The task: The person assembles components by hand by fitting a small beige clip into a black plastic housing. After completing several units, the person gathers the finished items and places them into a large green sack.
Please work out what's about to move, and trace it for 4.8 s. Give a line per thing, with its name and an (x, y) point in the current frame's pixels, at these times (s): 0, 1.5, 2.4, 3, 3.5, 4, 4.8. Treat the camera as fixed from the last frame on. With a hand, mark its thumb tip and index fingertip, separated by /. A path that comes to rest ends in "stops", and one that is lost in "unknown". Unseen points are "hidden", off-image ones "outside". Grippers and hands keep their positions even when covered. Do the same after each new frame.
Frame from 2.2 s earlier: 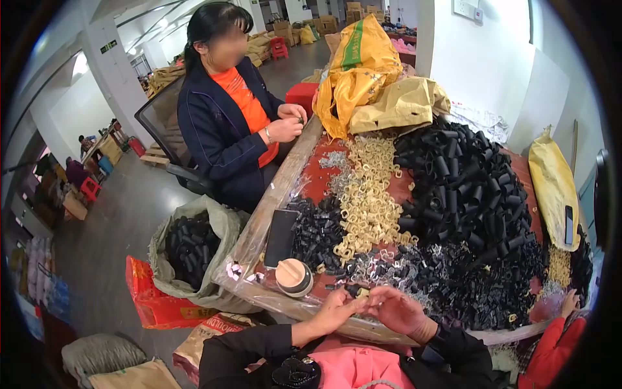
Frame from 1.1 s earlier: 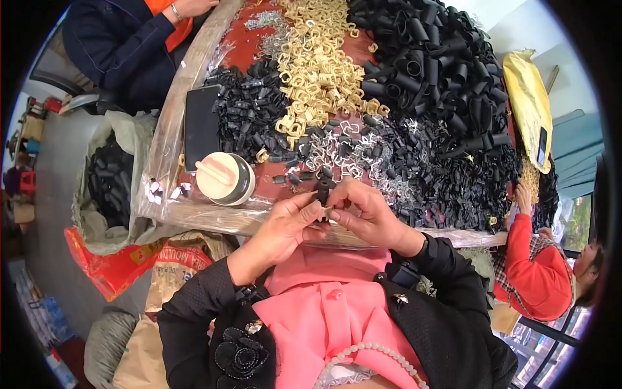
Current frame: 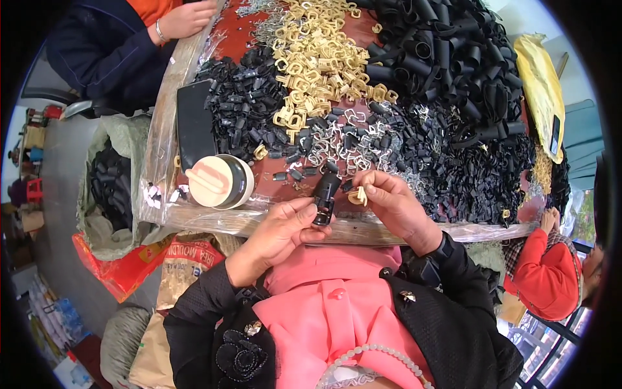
small black plastic housing: (323, 208) (306, 205) (336, 209) (330, 217) (318, 224) (318, 219) (318, 214)
small beige clip: (358, 196) (307, 216) (337, 214) (322, 219) (309, 226) (308, 219) (309, 211)
black tube casing with strap: (328, 185) (328, 185) (328, 185) (328, 185) (318, 195) (388, 151) (398, 181)
left hand: (310, 208)/(327, 204) (300, 217)/(315, 208) (335, 219)/(343, 204) (323, 228)/(330, 225) (309, 233)/(313, 221) (308, 220)/(314, 212) (310, 214)/(311, 205)
right hand: (370, 186)/(367, 190) (366, 198)/(364, 188) (347, 221)/(347, 205) (346, 202)/(345, 172) (342, 194)/(329, 171) (406, 154)/(394, 138) (394, 193)/(396, 167)

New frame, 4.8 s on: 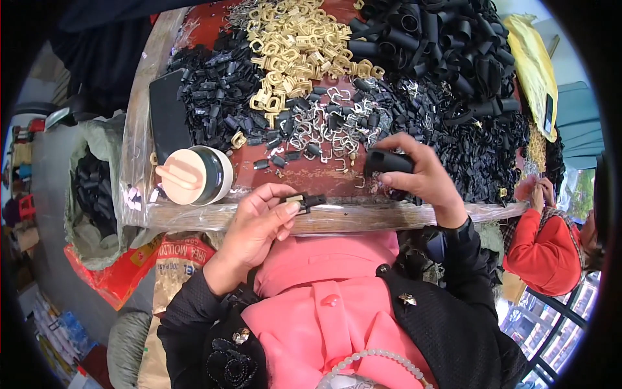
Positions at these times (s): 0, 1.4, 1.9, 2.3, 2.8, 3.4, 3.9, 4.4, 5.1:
small black plastic housing: (303, 203) (314, 214) (325, 211) (326, 223) hidden hidden hidden hidden hidden
black tube casing with strap: (390, 162) (348, 220) (353, 215) (356, 228) (364, 240) (496, 273) hidden hidden hidden
large green woven sack: (476, 243) (476, 243) (476, 243) (476, 243) (476, 243) (476, 243) (476, 243) (476, 277) (469, 294)
left hand: (294, 204)/(296, 193) (318, 217)/(318, 191) (329, 217)/(329, 176) (313, 159)/(332, 150) (347, 171)/(368, 163) (361, 191)/(366, 185) (361, 204)/(366, 196) (363, 207)/(370, 202) (425, 264)/(423, 249)
right hand: (386, 175)/(386, 147) (362, 264)/(322, 195) (363, 249)/(320, 200) (382, 235)/(318, 204) (382, 228)/(329, 224) (496, 264)/(493, 251) (482, 216)/(493, 207) (425, 257)/(437, 255) (404, 310)/(407, 304)

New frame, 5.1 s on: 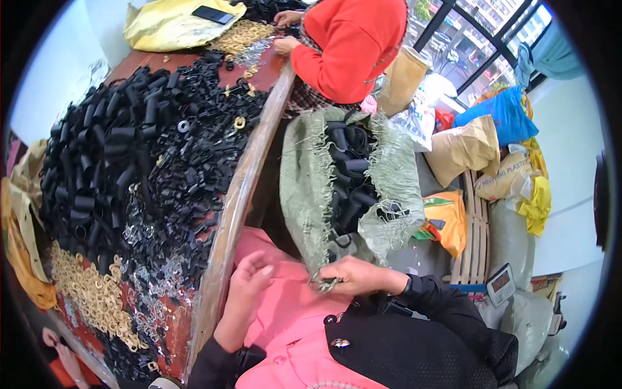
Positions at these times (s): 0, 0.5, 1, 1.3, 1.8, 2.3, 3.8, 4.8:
large green woven sack: (348, 190) (352, 191) (344, 184) (348, 186) (358, 201) (354, 196) (347, 199) (344, 190)
left hand: (268, 268)/(264, 255) (288, 236)/(278, 220) (286, 217)/(292, 200) (295, 230)/(305, 212) (325, 255)/(339, 248) (342, 251)/(350, 246) (290, 203)/(286, 179) (242, 287)/(237, 277)
right hand: (327, 289)/(323, 283) (394, 203)/(392, 188) (398, 222)/(399, 203) (381, 184)/(387, 164) (412, 242)/(419, 233) (348, 196)/(343, 171) (441, 238)/(438, 226) (323, 179)/(301, 162)

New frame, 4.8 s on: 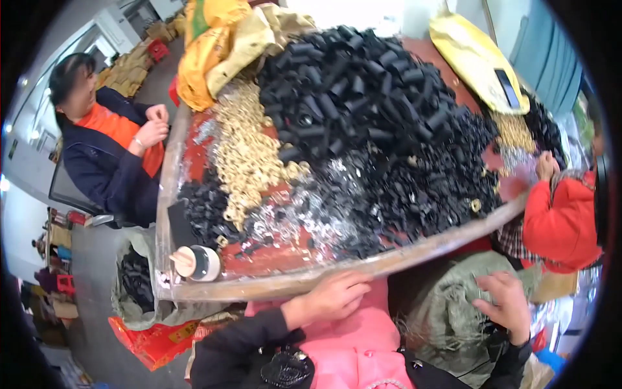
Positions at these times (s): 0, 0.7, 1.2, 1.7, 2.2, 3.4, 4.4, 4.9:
bunch of black tube casings: hidden hidden hidden hidden (416, 133) (393, 141) (369, 162) (361, 169)
left hand: (360, 296)/(367, 289) (283, 283)/(285, 276) (278, 286)/(281, 277) (277, 289)/(281, 279) (364, 247)/(369, 234) (393, 171)/(386, 140) (356, 176)/(341, 155) (344, 213)/(333, 184)
right hand: (479, 305)/(483, 283) (332, 107)/(332, 87) (339, 132)/(329, 112) (325, 234)/(319, 217) (455, 141)/(458, 133) (392, 140)/(396, 133) (409, 168)/(412, 158) (393, 167)/(399, 152)

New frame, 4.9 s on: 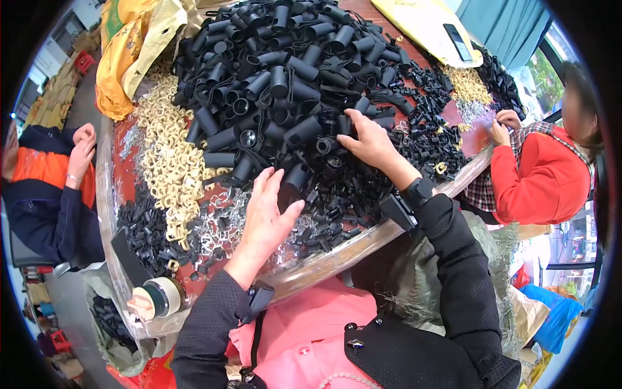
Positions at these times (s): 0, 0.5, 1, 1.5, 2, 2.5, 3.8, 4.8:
small black plastic housing: hidden hidden (332, 178) (243, 278) (224, 279) (224, 278) (215, 285) (245, 287)
left hand: (298, 202)/(278, 170) (280, 283)/(273, 258) (272, 271)/(275, 252) (233, 281)/(244, 269) (216, 286)/(224, 269) (220, 289)/(225, 269) (224, 283)/(226, 274) (254, 282)/(247, 276)
right hand: (345, 136)/(350, 118) (339, 167)/(339, 153) (326, 178)/(328, 163) (262, 291)/(248, 290) (263, 234)/(261, 229) (265, 233)/(263, 230) (268, 276)/(262, 270) (253, 277)/(256, 280)

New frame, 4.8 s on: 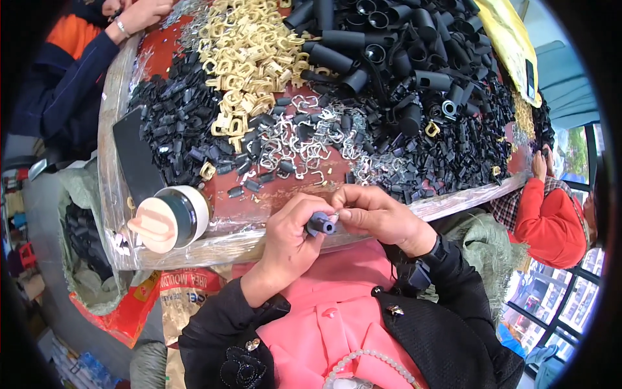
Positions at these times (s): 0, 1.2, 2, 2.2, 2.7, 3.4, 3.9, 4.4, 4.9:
small black plastic housing: (321, 225) (326, 217) (320, 200) (328, 203) (340, 220) (319, 213) (319, 212) (317, 210) (320, 216)
left hand: (335, 220)/(330, 211) (337, 214)/(333, 208) (320, 206)/(332, 183) (319, 209)/(327, 191) (331, 229)/(338, 215) (311, 221)/(320, 208) (307, 221)/(316, 207) stops
right hand: (341, 213)/(338, 218) (345, 202)/(344, 221) (356, 193)/(353, 209) (348, 216)/(348, 220) (348, 238)/(348, 232) (333, 230)/(323, 219) (337, 247)/(326, 229) (331, 250)/(322, 228) (334, 243)/(325, 225)

